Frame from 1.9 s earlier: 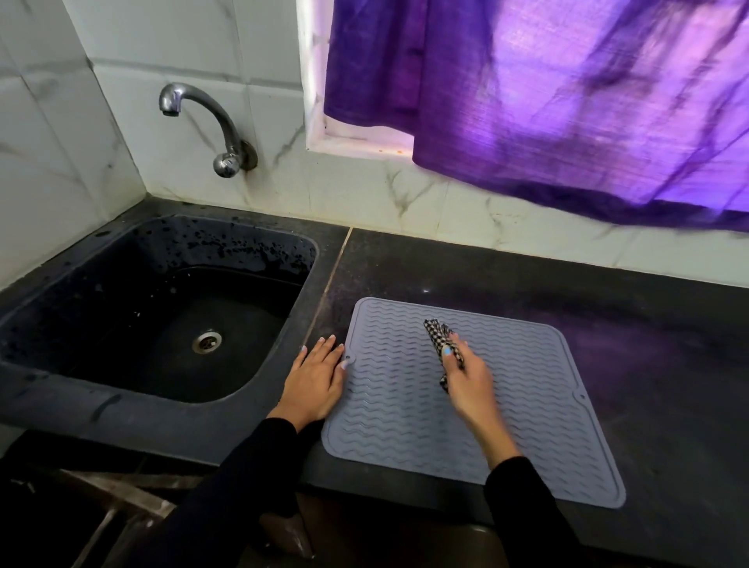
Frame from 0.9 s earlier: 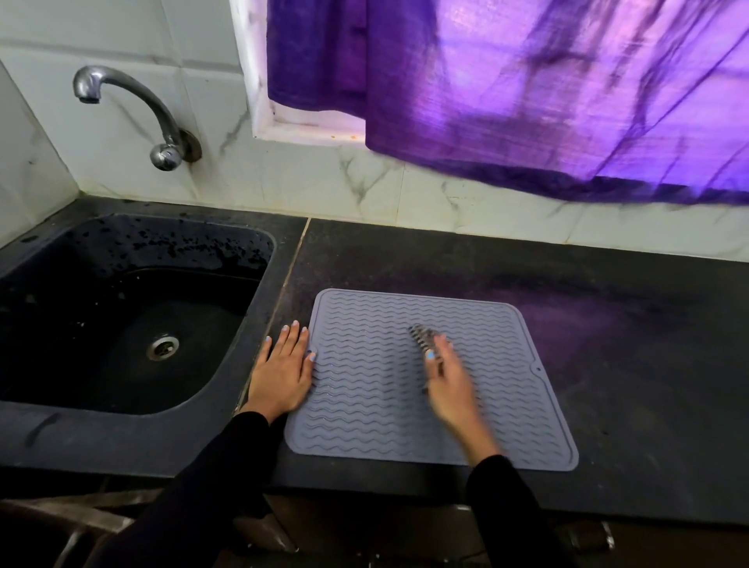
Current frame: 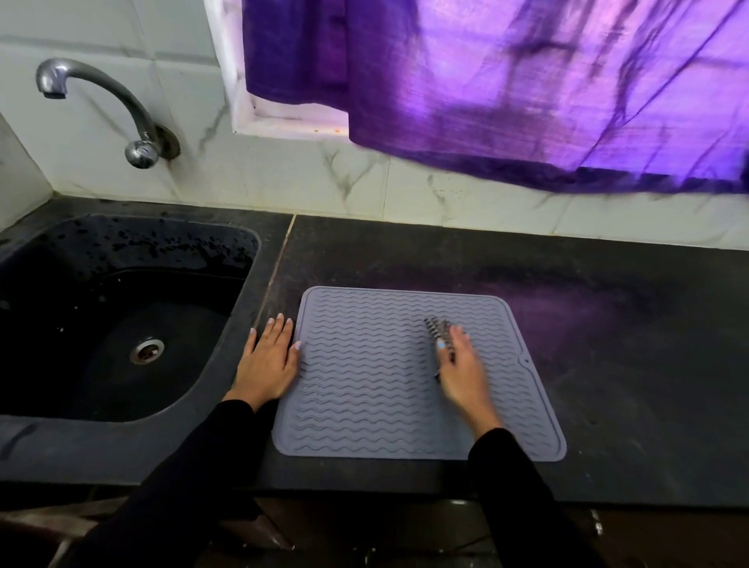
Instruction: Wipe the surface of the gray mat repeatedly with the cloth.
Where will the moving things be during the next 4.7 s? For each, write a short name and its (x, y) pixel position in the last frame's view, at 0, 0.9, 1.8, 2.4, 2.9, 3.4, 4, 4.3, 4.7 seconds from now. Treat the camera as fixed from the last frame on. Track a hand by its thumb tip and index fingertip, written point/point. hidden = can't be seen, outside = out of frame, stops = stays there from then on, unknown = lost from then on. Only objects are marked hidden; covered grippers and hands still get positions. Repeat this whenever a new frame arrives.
black and white checkered cloth: (441, 338) (421, 331) (395, 298) (380, 313) (344, 307) (390, 295) (395, 306) (434, 301) (422, 309)
left hand: (298, 342)/(286, 318) (301, 344)/(289, 318) (304, 321)/(293, 300) stops
right hand: (440, 341)/(452, 326) (425, 334)/(431, 318) (400, 303)/(405, 291) (383, 310)/(385, 307) (343, 318)/(361, 291) (387, 279)/(373, 286) (391, 313)/(409, 291) (434, 284)/(424, 287) (416, 317)/(438, 295)

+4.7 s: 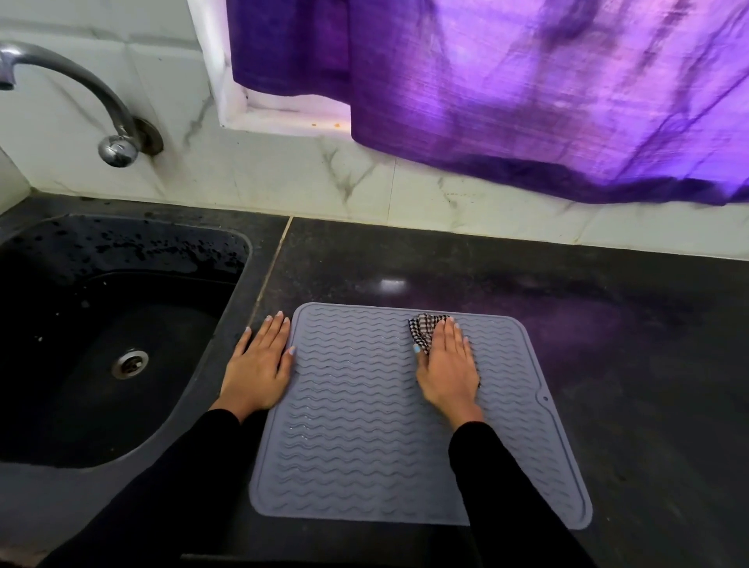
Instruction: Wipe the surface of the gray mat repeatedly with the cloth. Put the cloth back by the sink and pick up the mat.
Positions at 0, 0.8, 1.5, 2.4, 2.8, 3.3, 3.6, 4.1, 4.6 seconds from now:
black and white checkered cloth: (427, 333) (461, 349) (513, 350) (436, 366) (391, 394) (349, 389) (341, 402) (291, 405) (290, 392)
left hand: (291, 349)/(284, 318) (291, 350)/(283, 320) (291, 350)/(284, 318) (284, 380)/(275, 347) (281, 390)/(273, 353) (276, 394)/(272, 352) (277, 391)/(274, 352) (255, 385)/(267, 360) (233, 351)/(252, 349)
right hand: (420, 343)/(446, 317) (457, 357)/(478, 337) (511, 361)/(519, 344) (440, 380)/(445, 361) (396, 407)/(409, 373) (346, 403)/(370, 374) (329, 420)/(359, 375) (287, 421)/(301, 381) (299, 391)/(298, 379)

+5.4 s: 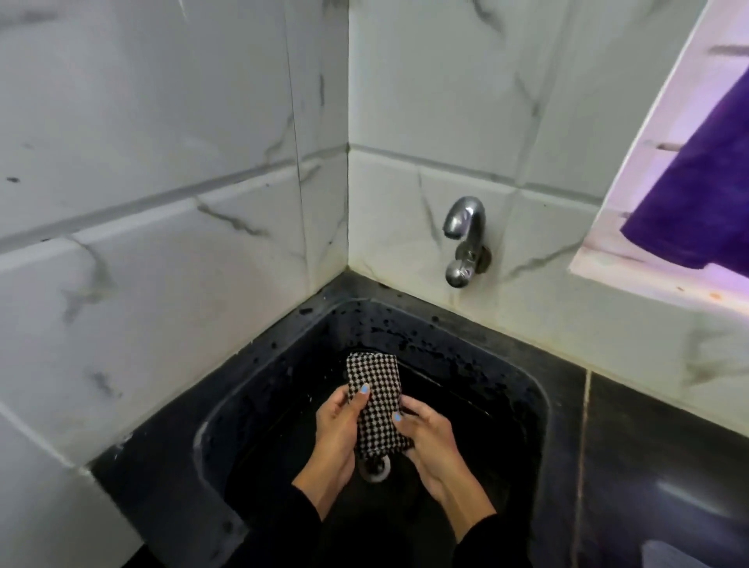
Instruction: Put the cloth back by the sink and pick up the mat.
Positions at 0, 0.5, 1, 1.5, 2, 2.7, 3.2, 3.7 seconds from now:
black and white checkered cloth: (377, 403) (360, 291) (352, 282) (356, 287) stops
gray ribbed silicone mat: (669, 557) (669, 557) (669, 557) (669, 557) (669, 557) outside outside (678, 540)
left hand: (366, 389)/(374, 386) (351, 297)/(344, 279) (342, 292)/(333, 277) (421, 354)/(410, 340) outside outside outside outside
right hand: (394, 419)/(392, 401) (378, 300)/(367, 287) (367, 295)/(369, 281) (495, 402)/(489, 380) outside outside outside (684, 386)/(662, 370)

